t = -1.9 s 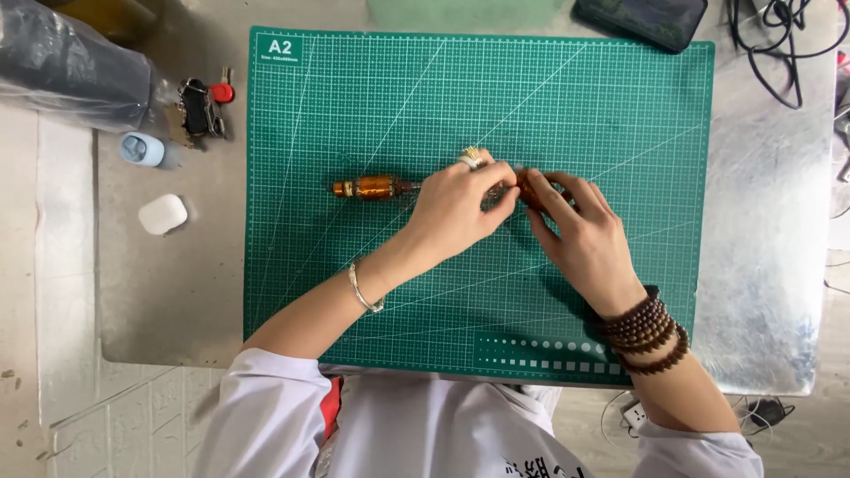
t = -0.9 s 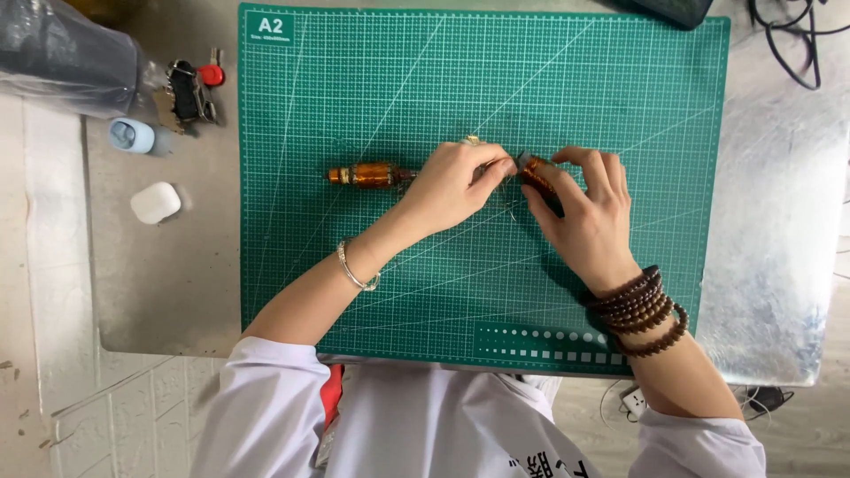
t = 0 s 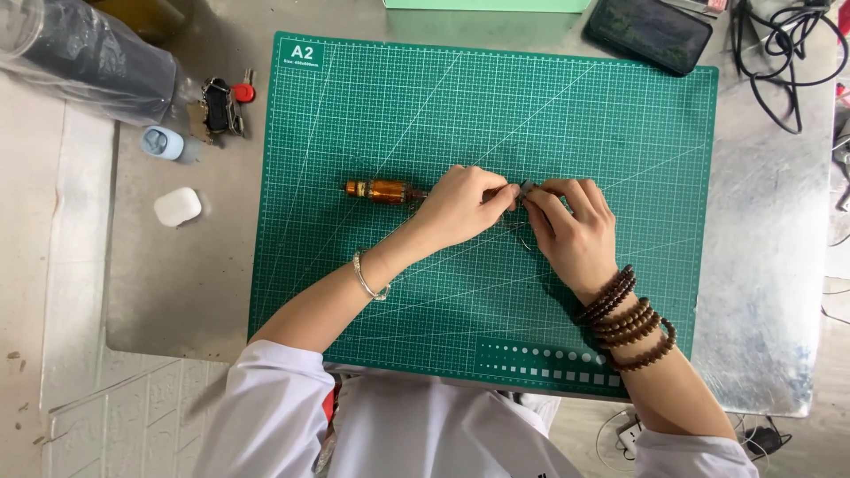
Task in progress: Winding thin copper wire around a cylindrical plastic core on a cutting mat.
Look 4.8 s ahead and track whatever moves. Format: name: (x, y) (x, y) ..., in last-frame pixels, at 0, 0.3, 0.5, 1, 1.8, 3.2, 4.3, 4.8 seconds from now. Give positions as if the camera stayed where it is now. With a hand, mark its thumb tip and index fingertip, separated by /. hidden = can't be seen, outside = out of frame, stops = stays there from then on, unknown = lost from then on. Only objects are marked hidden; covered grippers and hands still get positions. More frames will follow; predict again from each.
gray plastic tube wound with copper wire: (538, 206) (537, 207) (538, 208) (550, 214) (548, 214) (553, 215) (534, 229) (557, 200)
left hand: (514, 188)/(508, 215) (516, 195)/(523, 185) (521, 207)/(534, 199) (530, 206)/(525, 195) (529, 213)/(511, 221) (532, 211)/(506, 233) (521, 223)/(499, 240) (535, 220)/(533, 205)
right hand: (530, 194)/(528, 195) (534, 194)/(531, 196) (540, 192)/(536, 195) (539, 191)/(537, 194) (536, 198)/(530, 199) (542, 231)/(555, 193) (528, 238)/(530, 211) (537, 212)/(557, 172)

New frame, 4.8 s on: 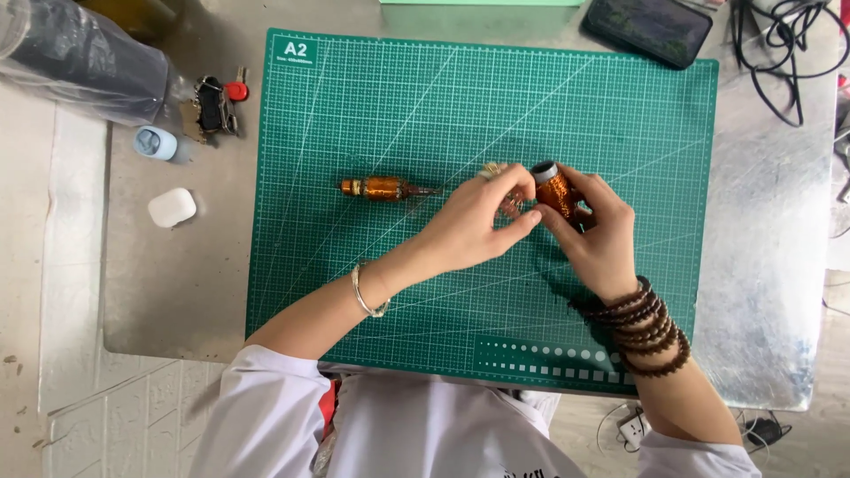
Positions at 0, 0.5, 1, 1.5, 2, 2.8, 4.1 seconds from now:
gray plastic tube wound with copper wire: (556, 195) (563, 190) (570, 202) (575, 203) (584, 201) (593, 195) (603, 201)
left hand: (533, 217)/(532, 201) (526, 206)/(538, 187) (534, 227)/(547, 194) (535, 219)/(550, 187) (531, 221)/(538, 215) (472, 194)/(476, 175) (568, 214)/(572, 191)
right hand: (536, 207)/(556, 167) (549, 200)/(561, 159) (562, 197)/(559, 174) (568, 191)/(560, 171) (600, 181)/(568, 171) (591, 176)/(583, 181) (601, 189)/(598, 179)

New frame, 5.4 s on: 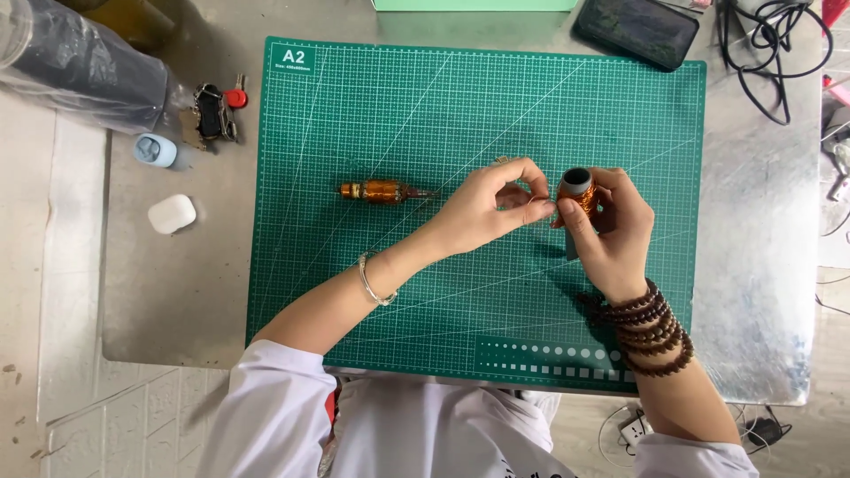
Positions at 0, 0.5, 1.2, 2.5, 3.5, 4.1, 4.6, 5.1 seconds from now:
left hand: (550, 208)/(552, 194) (538, 185)/(543, 185) (532, 171)/(541, 148) (552, 223)/(550, 216) (556, 217)/(554, 207) (554, 235)/(555, 204) (544, 227)/(547, 203) (540, 220)/(541, 213)

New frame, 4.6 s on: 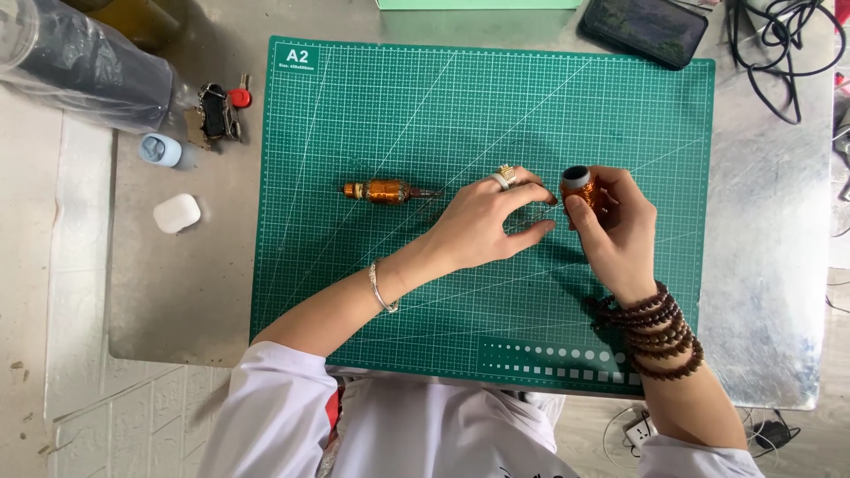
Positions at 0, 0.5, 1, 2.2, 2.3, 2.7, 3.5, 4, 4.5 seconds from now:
gray plastic tube wound with copper wire: (583, 198) (572, 205) (568, 207) (561, 187) (562, 183) (592, 157) (577, 271) (566, 188) (564, 205)
left hand: (548, 227)/(551, 203) (544, 220)/(545, 213) (538, 219)/(540, 214) (539, 216)/(533, 220) (538, 216)/(533, 220) (536, 228)/(527, 237) (516, 208)/(502, 221) (531, 208)/(533, 223) (531, 209)/(535, 217)
right hand: (573, 196)/(578, 176) (555, 203)/(561, 184) (552, 205)/(560, 187) (560, 208)/(575, 185) (559, 203)/(577, 180) (597, 172)/(606, 153) (584, 284)/(557, 263) (576, 199)/(571, 171) (575, 211)/(554, 193)

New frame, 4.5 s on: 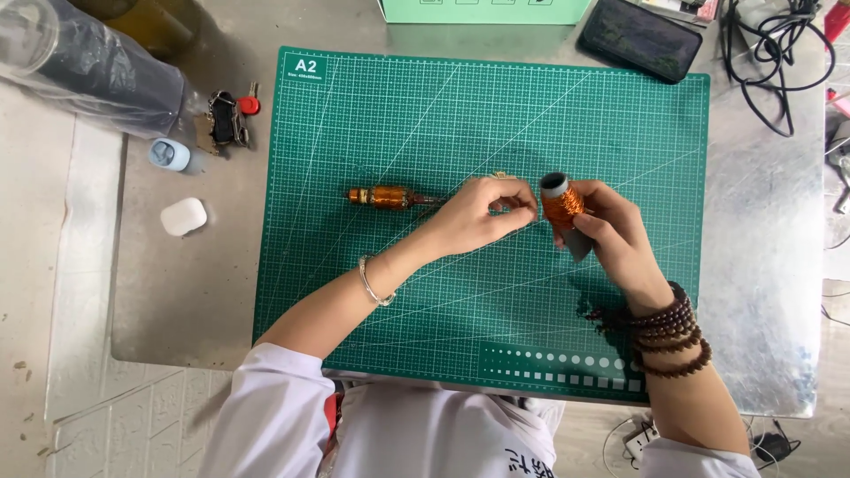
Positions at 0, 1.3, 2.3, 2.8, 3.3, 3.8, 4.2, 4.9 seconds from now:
gray plastic tube wound with copper wire: (564, 211) (583, 219) (566, 228) (564, 219) (578, 211) (578, 215) stops
left hand: (532, 215)/(536, 223) (546, 206)/(545, 189) (551, 227)/(560, 228) (554, 244)/(539, 244) (551, 241)/(540, 244) (537, 233)/(547, 238) (544, 222)/(547, 222) (532, 206)/(551, 197)
right hand: (575, 218)/(554, 200) (580, 214)/(555, 217) (565, 215)/(542, 237) (551, 217)/(552, 246) (565, 206)/(563, 234) (572, 206)/(562, 226) (579, 199)/(553, 214) (577, 212)/(555, 220)

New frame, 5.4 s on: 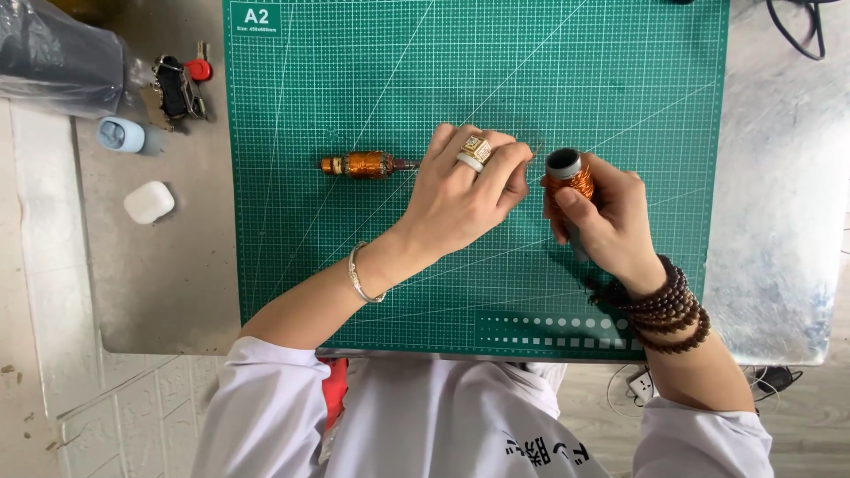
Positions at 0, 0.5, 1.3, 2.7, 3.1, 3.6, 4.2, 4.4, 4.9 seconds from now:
gray plastic tube wound with copper wire: (568, 187) (581, 184) (587, 178) (556, 208) (557, 200) (553, 194) (561, 185) (566, 178) (567, 177)
left hand: (516, 156)/(528, 156) (516, 175)/(537, 184) (547, 205)/(562, 193) (510, 222)/(557, 191) (533, 207)/(542, 186) (520, 183)/(541, 179) (519, 185)/(541, 157) (521, 184)/(536, 151) (522, 177)/(522, 163)
right hand: (558, 189)/(547, 195) (575, 183)/(551, 184) (577, 176)/(566, 183) (533, 224)/(549, 211) (526, 224)/(540, 195) (526, 214)/(542, 178) (531, 200)/(553, 161) (534, 194)/(556, 157) (536, 188)/(555, 157)

